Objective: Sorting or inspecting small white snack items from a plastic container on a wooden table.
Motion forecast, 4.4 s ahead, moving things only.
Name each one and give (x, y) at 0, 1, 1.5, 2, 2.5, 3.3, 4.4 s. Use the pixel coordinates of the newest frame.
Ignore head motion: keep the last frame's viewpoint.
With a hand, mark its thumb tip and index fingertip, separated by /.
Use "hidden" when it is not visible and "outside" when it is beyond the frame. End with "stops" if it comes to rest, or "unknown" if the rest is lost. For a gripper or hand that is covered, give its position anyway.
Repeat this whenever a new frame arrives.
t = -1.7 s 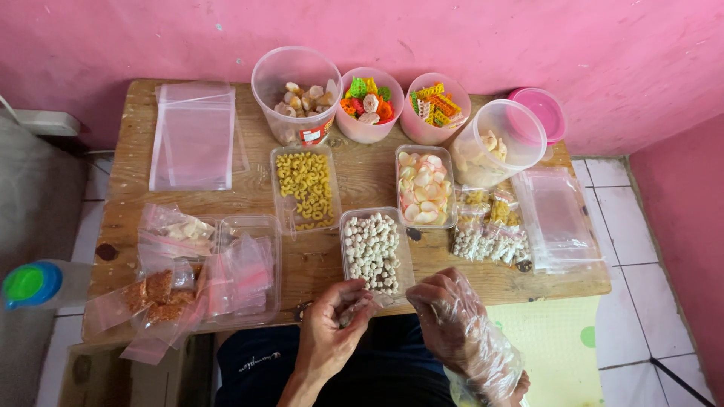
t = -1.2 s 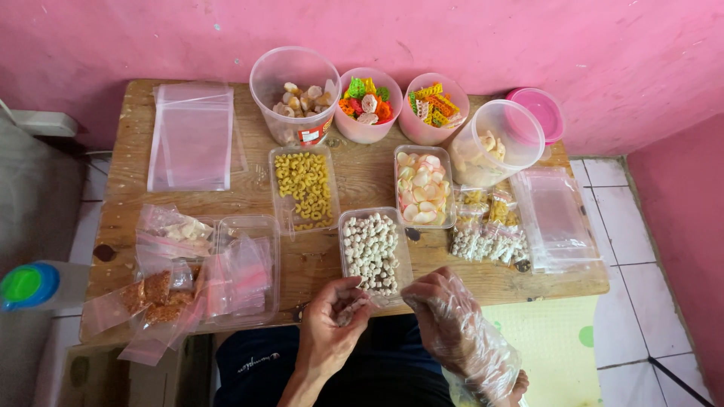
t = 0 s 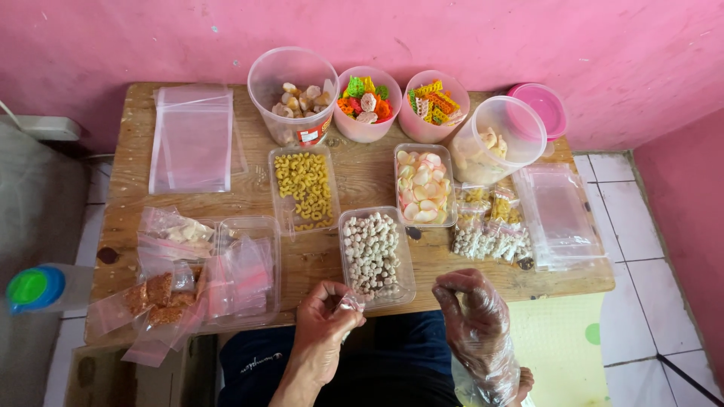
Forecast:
small clear bag of white snacks: (348, 308) (351, 304) (350, 305) (355, 309) (356, 314) (380, 319) (380, 319)
left hand: (360, 315)/(350, 300) (372, 303)/(360, 284) (370, 304)/(361, 285) (372, 305)/(358, 293) (360, 287)/(358, 288) (377, 311)/(371, 297) (372, 314)/(362, 293)
right hand: (438, 288)/(441, 286) (441, 286)/(444, 285) (437, 279)/(441, 279) (423, 278)/(425, 276) (412, 283)/(415, 281) (399, 303)/(396, 308) (395, 308)/(384, 309)

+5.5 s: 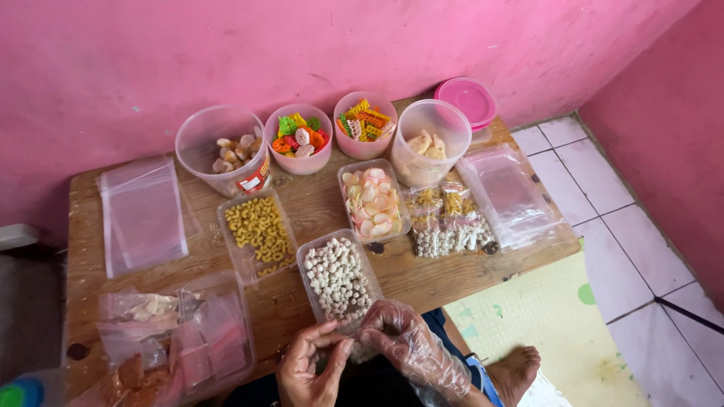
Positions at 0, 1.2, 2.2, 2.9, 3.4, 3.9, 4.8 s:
small clear bag of white snacks: (360, 343) (492, 246) (487, 252) stops
small empty clear plastic bag: hidden hidden hidden hidden hidden (210, 337) (173, 342)
left hand: (347, 343)/(334, 324) (307, 325)/(296, 317) (206, 329)/(197, 320) (223, 344)/(227, 328) (226, 338)/(227, 349) (226, 342)/(218, 340) (170, 352)/(163, 351)
right hand: (361, 331)/(370, 339) (486, 262)/(490, 246) (415, 281)/(421, 268) (408, 283)/(415, 270) (406, 284)/(413, 271) (406, 282)/(412, 271) (421, 282)/(423, 273)

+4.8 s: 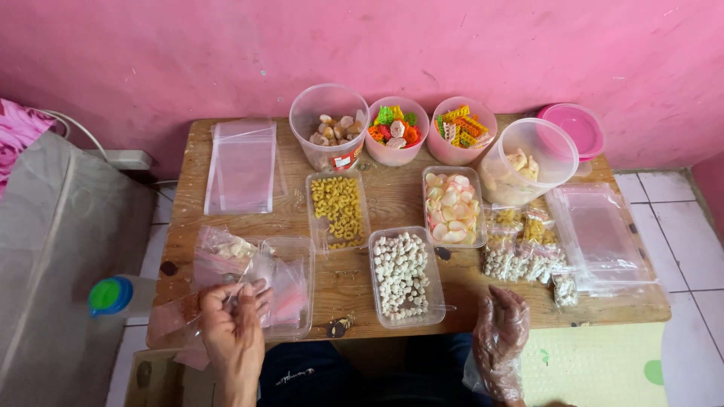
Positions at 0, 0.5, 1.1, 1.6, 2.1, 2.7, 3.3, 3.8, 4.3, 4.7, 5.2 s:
small empty clear plastic bag: (251, 283) (343, 327) (360, 305) (359, 300) (363, 306) (387, 320) (405, 317) (401, 322) (399, 322) stops
left hand: (248, 290)/(241, 288) (355, 341)/(345, 324) (376, 314)/(360, 302) (373, 303)/(379, 304) (378, 305)/(374, 304) (402, 318)/(400, 322) (390, 327)/(342, 298) (406, 337)/(387, 308) (409, 337)/(384, 304) (407, 338)/(386, 305) (396, 334)/(383, 304)
right hand: (487, 298)/(492, 289) (430, 307)/(445, 294) (420, 307)/(418, 299) (466, 296)/(477, 293) (440, 301)/(445, 300) (414, 321)/(414, 331) (420, 321)/(430, 339) (410, 326)/(423, 326) (409, 324)/(420, 328) (408, 325)/(420, 325) (403, 328)/(418, 325)

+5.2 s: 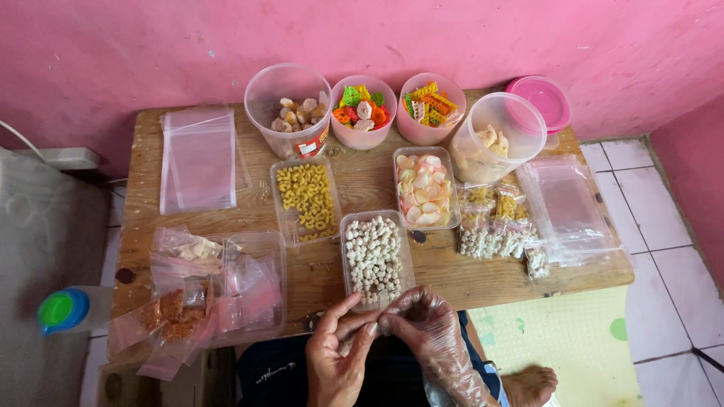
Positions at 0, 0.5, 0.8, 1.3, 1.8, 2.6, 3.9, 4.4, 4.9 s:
left hand: (373, 325)/(359, 295) (375, 324)/(358, 297) (372, 324)/(359, 301) (375, 327)/(365, 305) (374, 326)/(364, 303) (375, 331)/(361, 306) (365, 328)/(364, 317) (363, 333)/(359, 326) (367, 333)/(362, 330)
right hand: (380, 317)/(395, 314) (383, 317)/(393, 315) (381, 319)/(391, 317) (381, 324)/(391, 319) (383, 323)/(392, 318) (382, 321)/(390, 317) (374, 328)/(382, 325) (368, 326)/(387, 336) (371, 318)/(383, 315)

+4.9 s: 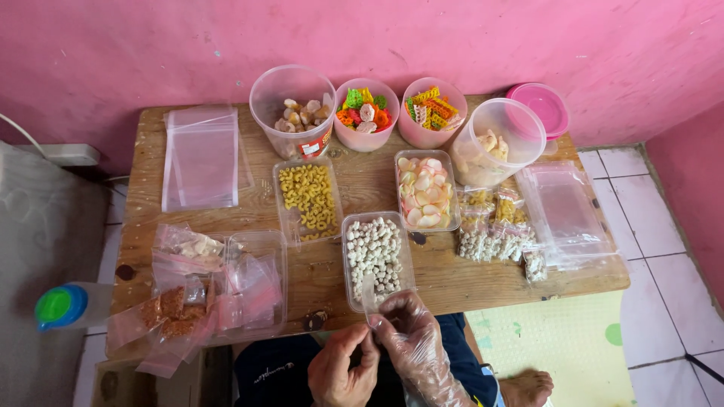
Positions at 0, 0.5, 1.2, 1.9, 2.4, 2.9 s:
small empty clear plastic bag: (370, 301) (361, 314) (366, 317) (356, 332) (359, 331) (364, 330)
left hand: (369, 331)/(365, 329) (372, 330)/(360, 302) (361, 322)/(363, 316) (376, 338)/(341, 291) (376, 338)/(349, 299) (377, 338)/(358, 307)

